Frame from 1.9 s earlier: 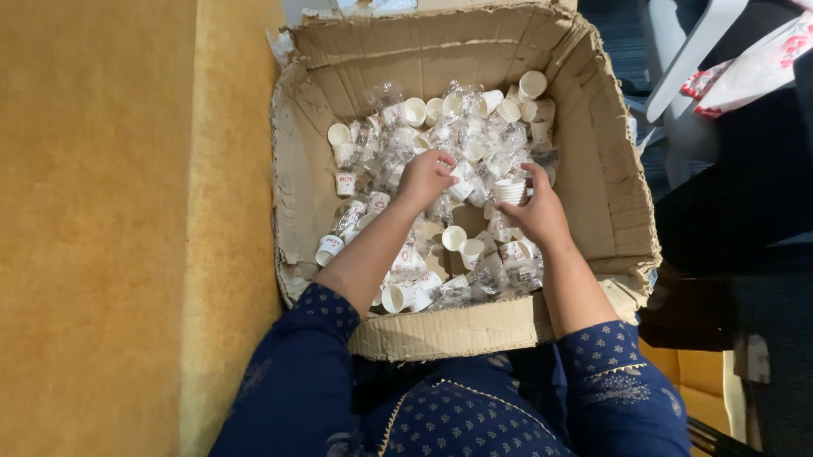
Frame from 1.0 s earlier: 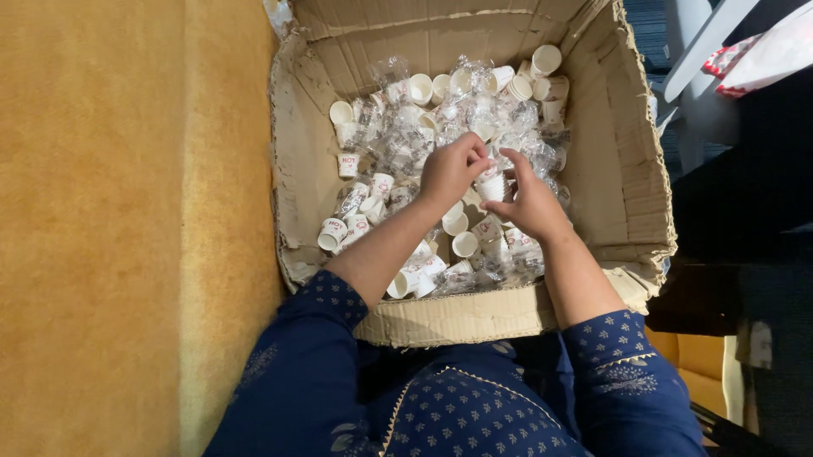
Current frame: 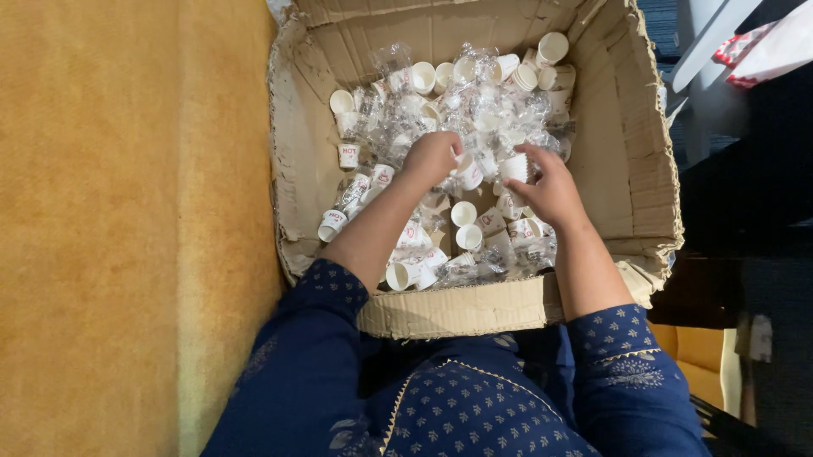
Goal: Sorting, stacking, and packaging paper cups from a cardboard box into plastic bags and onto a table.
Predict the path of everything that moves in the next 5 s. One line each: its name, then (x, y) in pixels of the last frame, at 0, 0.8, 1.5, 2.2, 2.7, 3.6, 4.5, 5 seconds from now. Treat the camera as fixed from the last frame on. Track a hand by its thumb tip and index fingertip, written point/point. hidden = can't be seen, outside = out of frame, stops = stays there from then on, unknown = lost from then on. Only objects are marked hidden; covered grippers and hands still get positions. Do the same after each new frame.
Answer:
stack of white paper cups: (513, 169) (518, 164) (491, 190) (514, 171) (498, 185) (542, 157) (492, 168) (553, 148)
white paper cup: (464, 213) (464, 213) (482, 175) hidden hidden hidden hidden hidden
white paper cup: (469, 237) (469, 237) (469, 237) (474, 198) (495, 172) hidden hidden hidden
white paper cup: (551, 48) (551, 48) (551, 48) (551, 48) (551, 48) (557, 61) (483, 147) hidden
left hand: (451, 161)/(456, 156) (456, 202)/(457, 196) (478, 177)/(483, 179) (472, 195)/(477, 187) (502, 173)/(500, 172) (549, 83)/(552, 76) (478, 146)/(479, 136) (482, 190)/(487, 188)
right hand: (508, 181)/(524, 148) (506, 174)/(524, 140) (490, 217)/(487, 158) (507, 189)/(524, 147) (500, 209)/(502, 151) (525, 171)/(559, 133) (491, 196)/(501, 141) (531, 164)/(570, 128)

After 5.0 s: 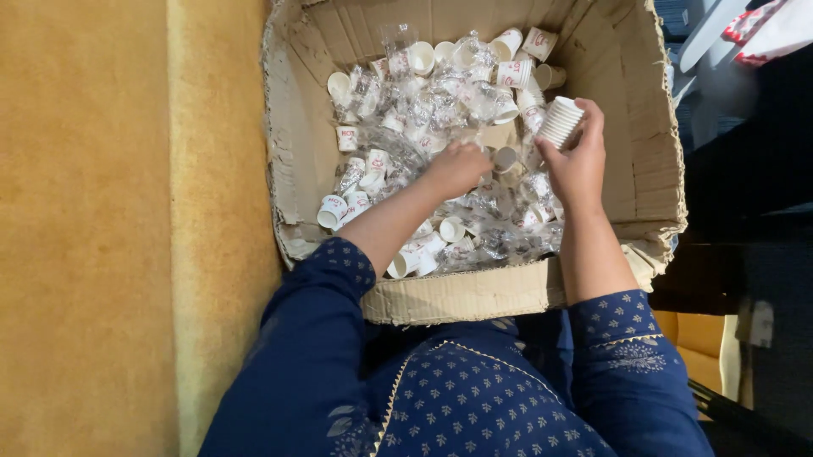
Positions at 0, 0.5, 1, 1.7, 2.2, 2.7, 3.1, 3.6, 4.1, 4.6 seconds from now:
stack of white paper cups: (559, 123) (557, 120) (540, 124) (513, 147) (498, 135) (495, 122) (496, 141) (518, 120) (562, 111) (499, 150)
white paper cup: (507, 164) (500, 162) (504, 147) hidden hidden hidden hidden hidden hidden hidden
white paper cup: hidden hidden hidden hidden hidden (525, 133) (546, 113) hidden hidden hidden
left hand: (485, 168)/(490, 166) (505, 173)/(496, 150) (517, 172)/(512, 113) (494, 165)/(499, 136) (486, 162)/(486, 129) (490, 156)/(483, 111) (486, 175)/(481, 134) (503, 166)/(495, 102) (444, 142)/(451, 134) (470, 110)/(457, 97)
right hand: (536, 140)/(577, 102) (539, 137)/(581, 111) (521, 144)/(559, 109) (519, 134)/(550, 84) (537, 105)/(536, 98) (514, 150)/(527, 115) (556, 113)/(566, 106) (501, 143)/(530, 98) (553, 118)/(592, 90) (500, 173)/(517, 122)

